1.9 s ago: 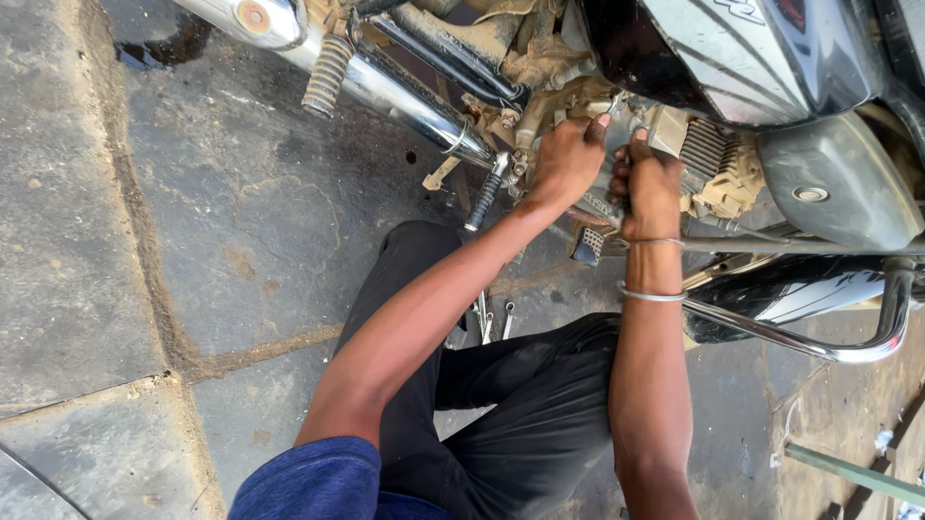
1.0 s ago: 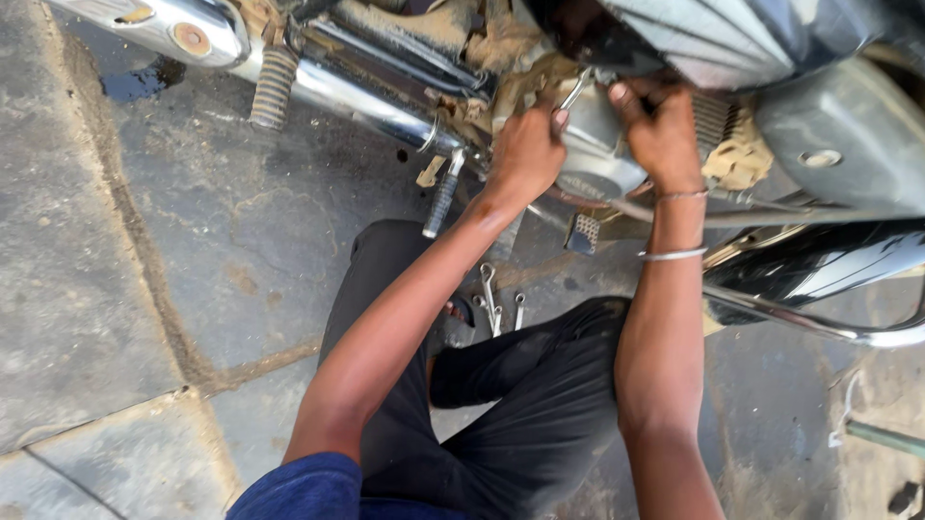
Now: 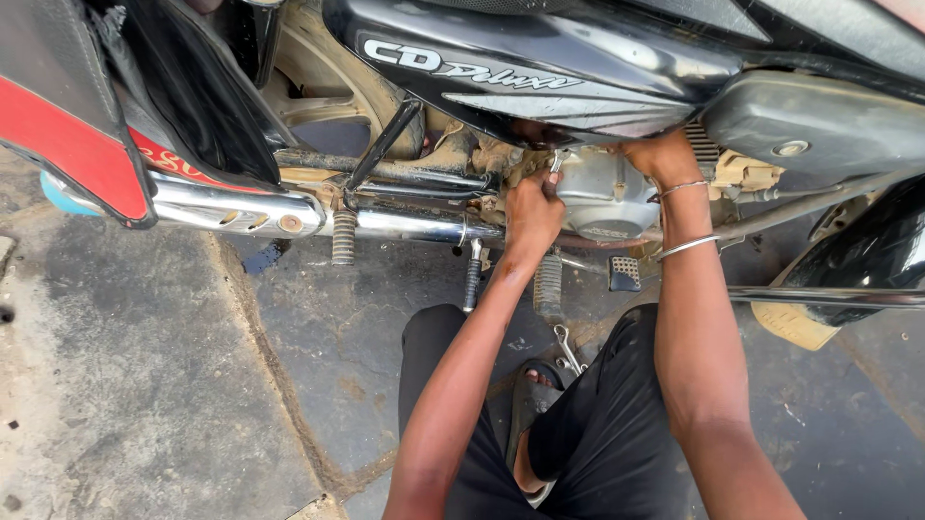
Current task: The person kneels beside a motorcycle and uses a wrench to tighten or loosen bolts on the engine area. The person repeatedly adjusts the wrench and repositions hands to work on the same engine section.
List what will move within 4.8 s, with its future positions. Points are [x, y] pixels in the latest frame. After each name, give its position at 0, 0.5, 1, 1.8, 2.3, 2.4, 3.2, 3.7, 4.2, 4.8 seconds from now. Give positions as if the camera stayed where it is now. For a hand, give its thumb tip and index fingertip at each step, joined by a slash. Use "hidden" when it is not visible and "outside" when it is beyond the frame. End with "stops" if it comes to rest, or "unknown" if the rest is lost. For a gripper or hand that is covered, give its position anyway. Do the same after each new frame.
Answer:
small open-end steel wrench: [554, 169] [548, 169] [549, 167] [532, 240] [522, 281] [522, 292] [494, 306] [495, 320] [469, 342] hidden
larger double open-end steel wrench: [584, 152] [580, 164] [576, 164] [570, 167] [566, 168] [586, 168] [574, 152] [573, 208] [504, 304] [474, 368]
left hand: [554, 179]/[556, 176] [551, 173]/[554, 174] [549, 177]/[553, 177] [548, 193]/[561, 187] [523, 288]/[535, 300] [523, 302]/[535, 311] [505, 308]/[511, 322] [505, 323]/[508, 331] [489, 355]/[479, 360] [513, 316]/[508, 306]
right hand: [611, 143]/[614, 126] [575, 148]/[592, 184] [572, 146]/[576, 176] [545, 142]/[544, 142] [568, 176]/[568, 176] [590, 171]/[597, 166] [574, 150]/[576, 151] [576, 170]/[562, 182] [494, 306]/[507, 303] [573, 171]/[574, 177]

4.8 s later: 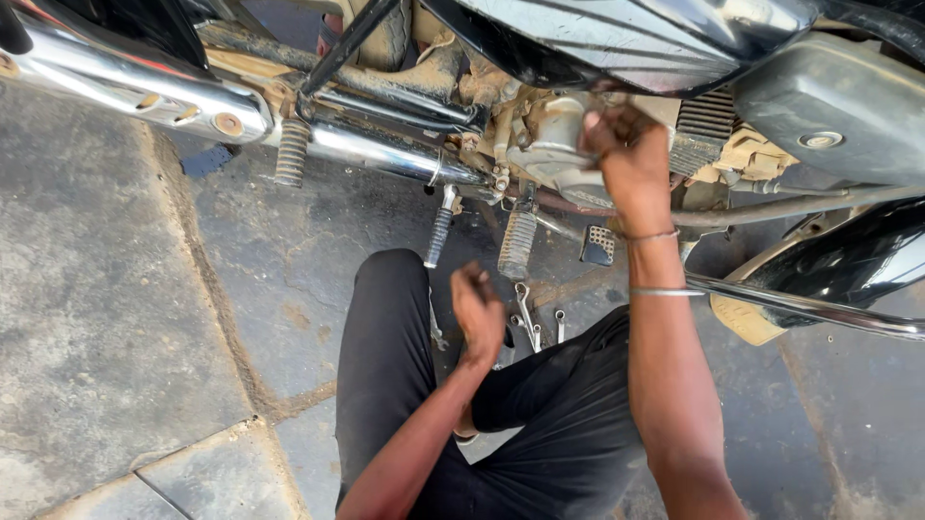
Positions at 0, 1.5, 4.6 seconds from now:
left hand: [486, 277]/[482, 265] [538, 109]/[546, 82] [510, 191]/[498, 177]
right hand: [583, 123]/[582, 131] [573, 81]/[575, 75] [412, 317]/[418, 315]

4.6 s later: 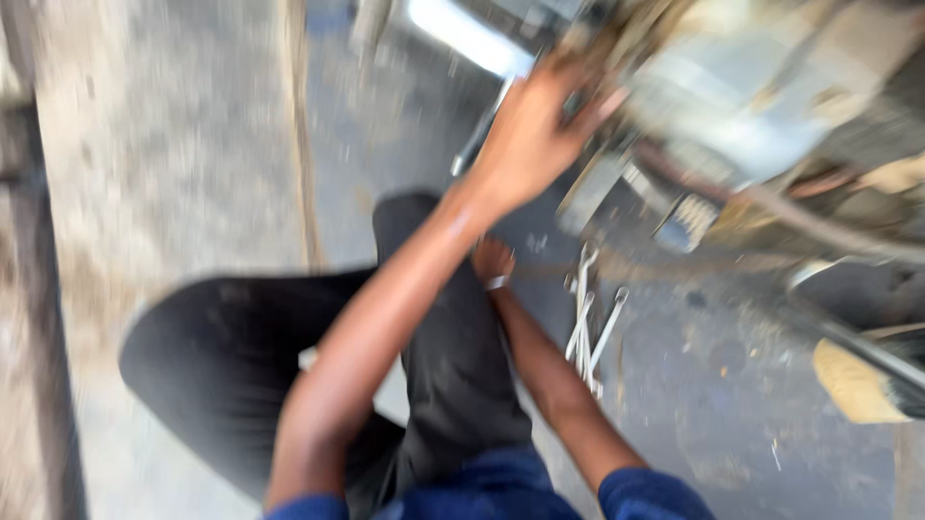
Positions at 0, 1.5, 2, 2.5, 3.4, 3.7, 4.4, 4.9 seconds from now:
small open-end steel wrench: hidden hidden hidden hidden outside outside outside [766, 82]
larger double open-end steel wrench: hidden hidden hidden hidden [836, 20] outside [856, 89] [823, 82]
left hand: [617, 99]/[609, 76] [431, 192]/[435, 179] [543, 198]/[539, 186] [616, 201]/[609, 230] outside outside outside outside/[825, 43]
right hand: [474, 234]/[482, 235] [532, 195]/[539, 196] unknown

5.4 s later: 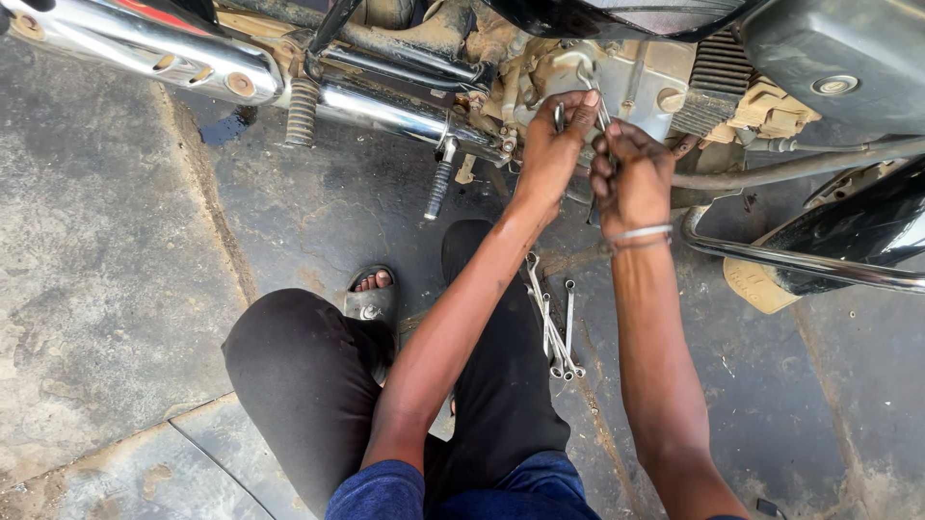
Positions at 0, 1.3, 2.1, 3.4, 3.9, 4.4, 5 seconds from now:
small open-end steel wrench: [559, 118] [587, 57] [588, 47] [602, 52] [598, 50] [601, 47] [591, 54]
larger double open-end steel wrench: [601, 116] [607, 95] [671, 128] [615, 73] [616, 55] [633, 45] [614, 77]
left hand: [590, 100]/[587, 102] [601, 67]/[601, 78] [608, 67]/[594, 66] [617, 66]/[610, 71] [609, 49]/[612, 63] [605, 54]/[610, 73] [587, 54]/[605, 78]
right hand: [611, 132]/[605, 129] [621, 94]/[627, 96] [687, 150]/[673, 161] [621, 94]/[626, 82] [622, 64]/[629, 69] [633, 54]/[651, 58] [618, 67]/[617, 92]

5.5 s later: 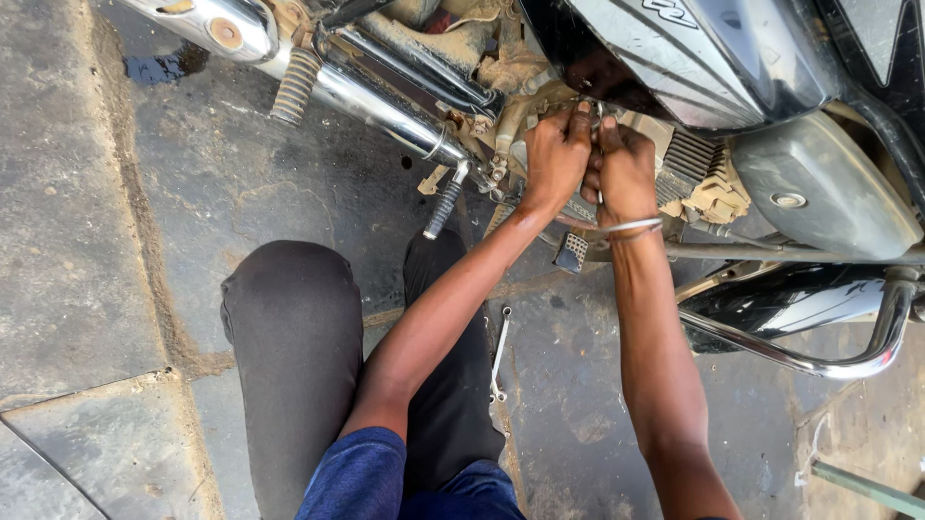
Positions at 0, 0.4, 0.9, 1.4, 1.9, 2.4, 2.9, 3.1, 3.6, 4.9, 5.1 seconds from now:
small open-end steel wrench: [584, 105] hidden hidden hidden [590, 92] [584, 89] [589, 85] [590, 89] [587, 146] [577, 90] [575, 89]
larger double open-end steel wrench: [598, 126] [593, 126] [596, 117] [602, 99] [605, 99] [603, 94] stops
left hand: [585, 105]/[595, 129] [583, 97]/[596, 130] [588, 99]/[591, 118] [593, 110]/[589, 119] [589, 102]/[600, 119] [583, 117]/[589, 119] [595, 111]/[584, 113] [599, 117]/[588, 122] [581, 110]/[599, 130] [587, 96]/[599, 124] [587, 90]/[597, 120]
right hand: [608, 116]/[593, 143] [601, 113]/[592, 122] [605, 110]/[601, 134] [614, 98]/[606, 132] [610, 97]/[600, 125] [610, 91]/[610, 126] [612, 88]/[611, 122] [613, 91]/[610, 120] [613, 91]/[610, 125] [609, 91]/[608, 103] [609, 89]/[612, 92]

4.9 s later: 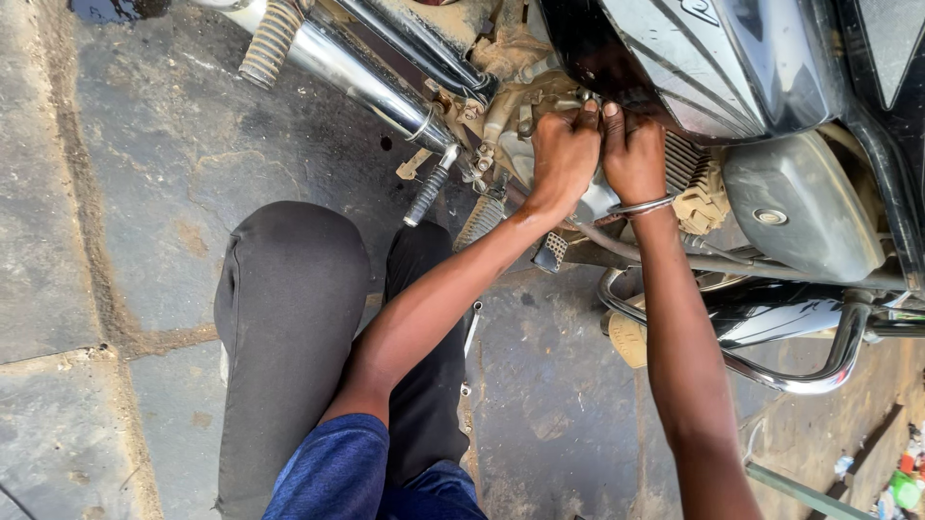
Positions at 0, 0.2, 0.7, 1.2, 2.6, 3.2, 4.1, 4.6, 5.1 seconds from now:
small open-end steel wrench: [585, 100] [585, 98] [577, 97] [577, 101] [576, 107] [580, 105] [517, 143] [489, 161] [386, 207]
larger double open-end steel wrench: [603, 105] [607, 102] [615, 126] [607, 121] [609, 121] [630, 112] [609, 112] [592, 164] [609, 112]
left hand: [594, 107]/[602, 135] [596, 100]/[601, 131] [602, 98]/[598, 139] [600, 99]/[603, 135] [598, 103]/[599, 140] [601, 112]/[606, 138] [598, 113]/[601, 142] [500, 197]/[496, 192] [415, 213]/[415, 204]
right hand: [614, 105]/[610, 117] [614, 103]/[614, 107] [625, 124]/[613, 154] [618, 118]/[605, 152] [619, 110]/[604, 146] [615, 112]/[605, 127] [618, 106]/[610, 136] [612, 121]/[594, 145] [602, 122]/[606, 115]

